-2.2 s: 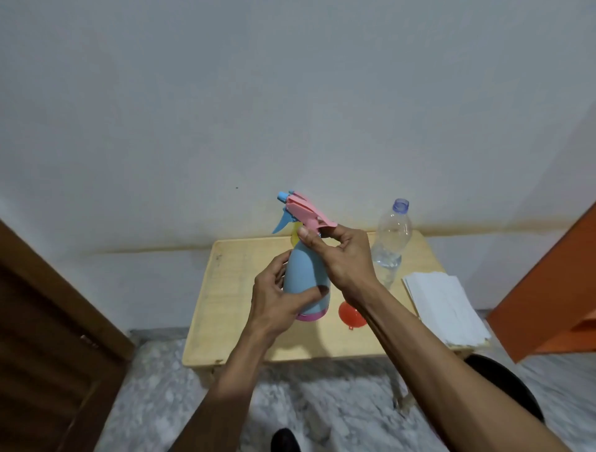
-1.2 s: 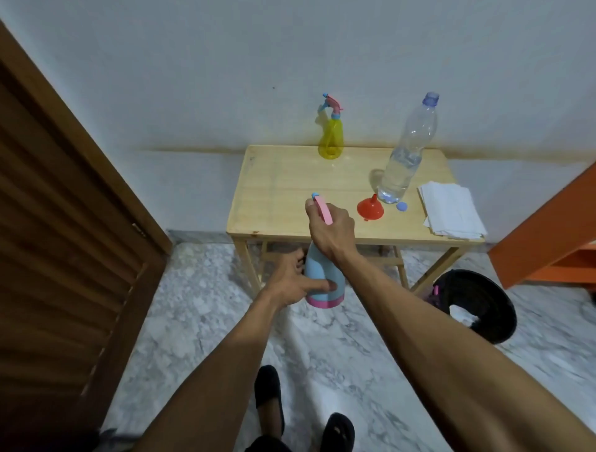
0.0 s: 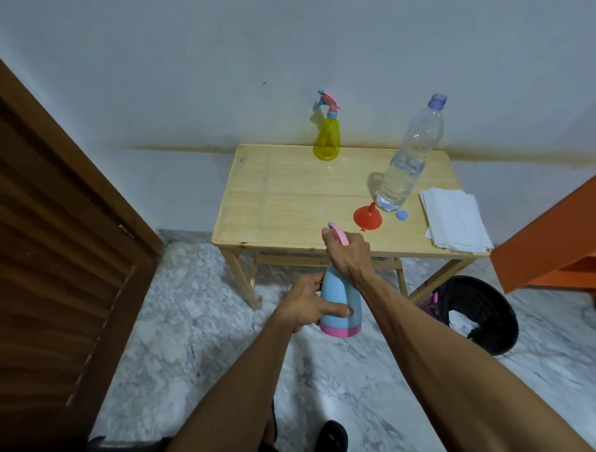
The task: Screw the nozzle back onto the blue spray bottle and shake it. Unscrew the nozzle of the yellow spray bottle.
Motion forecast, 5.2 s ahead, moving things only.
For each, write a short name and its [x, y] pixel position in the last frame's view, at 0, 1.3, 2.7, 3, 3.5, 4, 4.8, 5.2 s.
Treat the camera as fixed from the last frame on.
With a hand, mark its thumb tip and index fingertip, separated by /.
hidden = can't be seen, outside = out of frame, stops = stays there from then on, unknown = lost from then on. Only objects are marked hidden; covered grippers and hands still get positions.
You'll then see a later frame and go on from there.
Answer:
blue spray bottle: [340, 294] [308, 204] [270, 127] [273, 135] stops
pink and blue spray nozzle with tube: [329, 102] [329, 102] [329, 102] [329, 102] [331, 99] [332, 77] [326, 49] [340, 33]
left hand: [351, 315]/[341, 285] [327, 220]/[301, 197] [279, 139]/[268, 131] [281, 142]/[265, 136] [338, 134]/[327, 126] [338, 126]/[319, 115] [330, 125]/[316, 115] [332, 113]/[319, 106]
right hand: [329, 229]/[335, 253] [302, 168]/[308, 168] [271, 113]/[271, 109] [276, 110]/[281, 100] [326, 108]/[334, 105] [326, 94]/[330, 94] [325, 74]/[327, 81] [335, 67]/[332, 70]

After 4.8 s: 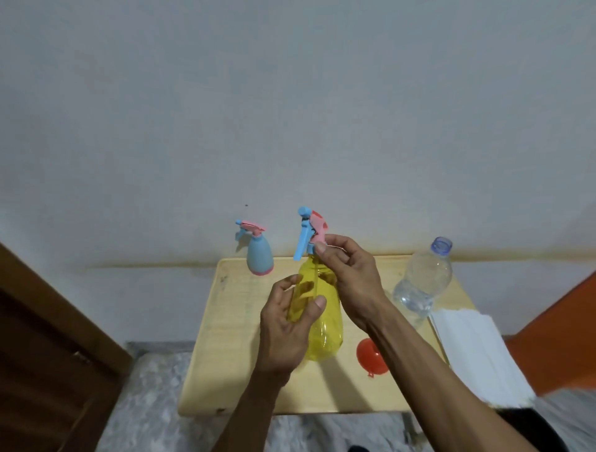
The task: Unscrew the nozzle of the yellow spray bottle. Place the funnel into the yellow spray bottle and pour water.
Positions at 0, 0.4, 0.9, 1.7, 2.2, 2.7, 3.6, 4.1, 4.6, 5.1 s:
yellow spray bottle: [319, 308] [323, 307] [315, 309] [285, 327] [279, 331] [285, 337] [285, 336] [283, 335] [284, 335] [281, 345]
pink and blue spray nozzle with tube: [314, 226] [328, 216] [325, 218] [358, 193] [329, 300] [320, 313] stops
red funnel: [372, 356] [372, 356] [372, 356] [372, 356] [372, 356] [372, 356] [365, 353] [332, 319] [291, 287] [286, 307]
left hand: [325, 301]/[306, 279] [326, 296]/[308, 273] [324, 299]/[304, 274] [297, 330]/[273, 303] [293, 338]/[271, 315] [299, 342]/[279, 320] stops
right hand: [315, 247]/[316, 242] [325, 241]/[322, 237] [312, 240]/[308, 240] [353, 217]/[353, 216] [332, 314]/[331, 318] [324, 324]/[323, 330] [371, 354]/[369, 346] [329, 311]/[329, 297] [289, 306]/[302, 289] [286, 333]/[297, 306]

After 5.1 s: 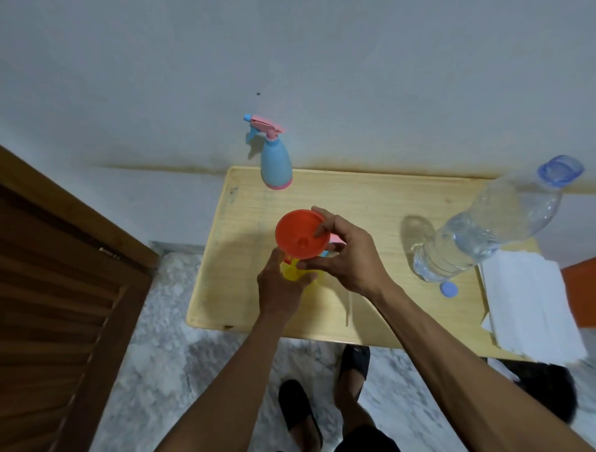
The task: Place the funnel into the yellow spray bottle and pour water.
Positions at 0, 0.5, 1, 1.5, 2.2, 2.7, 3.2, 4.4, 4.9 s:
clear plastic water bottle: [490, 222] [490, 222] [490, 222] [476, 215] [395, 200] [416, 217] [423, 218] [429, 218] [398, 231]
left hand: [315, 275]/[294, 248] [291, 282]/[263, 231] [340, 247]/[287, 205] [333, 246]/[282, 213] [326, 246]/[285, 212] stops
right hand: [300, 267]/[316, 236] [341, 247]/[360, 215] [461, 228]/[561, 224] [449, 211]/[502, 184] [392, 220]/[367, 160] [397, 231]/[366, 180] [401, 229]/[370, 181] [407, 229]/[376, 177] [386, 245]/[367, 185]

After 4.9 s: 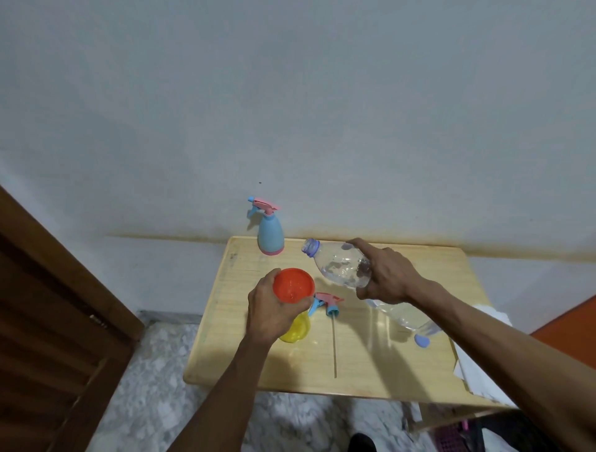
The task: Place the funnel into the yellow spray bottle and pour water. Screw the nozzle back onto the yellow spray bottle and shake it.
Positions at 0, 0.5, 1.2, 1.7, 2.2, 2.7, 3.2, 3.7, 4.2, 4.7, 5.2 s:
pink and blue spray nozzle with tube: [327, 300] [327, 300] [327, 300] [327, 300] [327, 300] [327, 300] [327, 300] [327, 300] [327, 300] [324, 299] [333, 268]
red funnel: [293, 285] [294, 286] [292, 286] [291, 286] [288, 286] [303, 260] [374, 319] [377, 329] [362, 329] stops
clear plastic water bottle: [368, 281] [372, 274] [428, 280] [426, 281] [428, 280] [430, 278] [433, 276] [439, 271] [431, 275] stops
left hand: [314, 297]/[281, 267] [314, 297]/[281, 268] [312, 297]/[280, 269] [311, 301]/[276, 269] [310, 301]/[270, 270] [329, 274]/[284, 239] [385, 341]/[369, 302] [378, 337]/[371, 311] [361, 346]/[339, 320] [303, 336]/[271, 303] [309, 323]/[284, 300]
right hand: [360, 292]/[342, 247] [358, 276]/[374, 234] [408, 274]/[455, 255] [404, 279]/[449, 264] [405, 278]/[449, 265] [406, 279]/[448, 265] [410, 284]/[447, 262] [415, 287]/[457, 255] [414, 301]/[450, 306] [327, 302]/[340, 305] [335, 271]/[338, 281]

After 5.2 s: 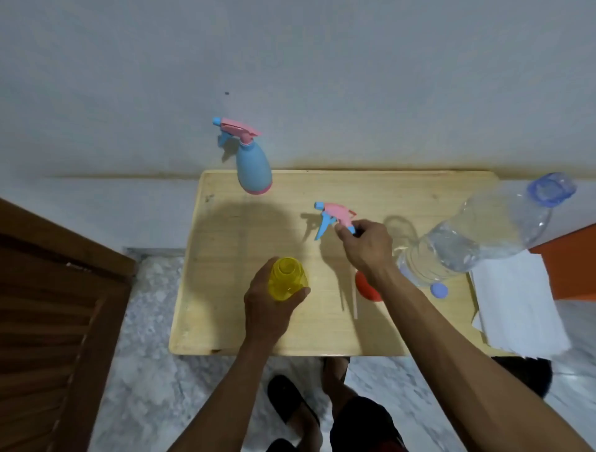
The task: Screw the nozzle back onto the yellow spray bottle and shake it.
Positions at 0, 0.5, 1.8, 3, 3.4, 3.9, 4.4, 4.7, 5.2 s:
yellow spray bottle: [287, 279] [290, 269] [273, 262] [291, 234] [305, 239] [302, 239] [308, 247] [301, 246] [295, 243]
pink and blue spray nozzle with tube: [337, 215] [396, 77] [283, 146] [320, 105] [323, 100] [315, 96] [310, 88] [309, 84] [284, 94]
left hand: [308, 291]/[276, 261] [313, 292]/[281, 249] [305, 272]/[276, 220] [323, 237]/[291, 177] [325, 254]/[310, 199] [335, 247]/[311, 188] [334, 258]/[317, 198] [320, 260]/[313, 203] [327, 257]/[306, 194]
right hand: [340, 223]/[343, 234] [380, 113]/[383, 91] [258, 192]/[279, 172] [275, 136]/[273, 136] [298, 134]/[270, 134] [277, 139]/[290, 129] [276, 148]/[275, 113] [293, 140]/[269, 123] [270, 145]/[283, 126]

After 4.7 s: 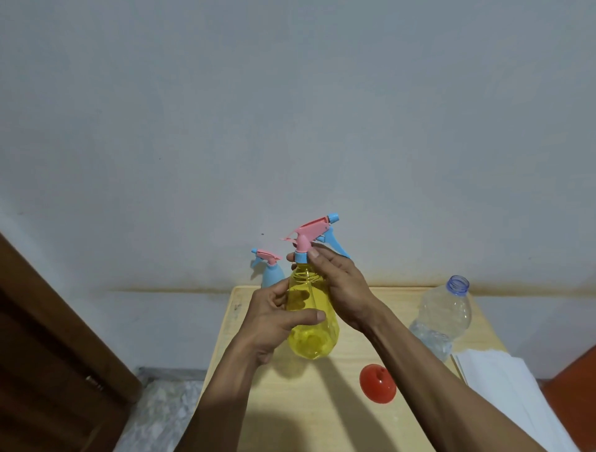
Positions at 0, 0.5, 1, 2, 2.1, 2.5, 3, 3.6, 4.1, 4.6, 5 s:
yellow spray bottle: [310, 312] [307, 310] [303, 303] [328, 357] [340, 374] outside outside outside outside outside outside
pink and blue spray nozzle with tube: [313, 231] [301, 235] [294, 230] [325, 282] [332, 298] [411, 390] outside [333, 449] outside outside [380, 433]
left hand: [321, 321]/[316, 288] [325, 317]/[312, 284] [323, 306]/[303, 271] [339, 377]/[322, 321] [349, 398]/[329, 337] outside/[369, 435] outside outside outside outside outside
right hand: [306, 254]/[295, 247] [295, 256]/[301, 248] [301, 244]/[295, 251] [304, 294]/[314, 271] [307, 305]/[309, 288] [389, 380]/[385, 395] [359, 444]/outside [321, 435]/outside [299, 451]/outside [351, 449]/outside [367, 425]/[360, 447]

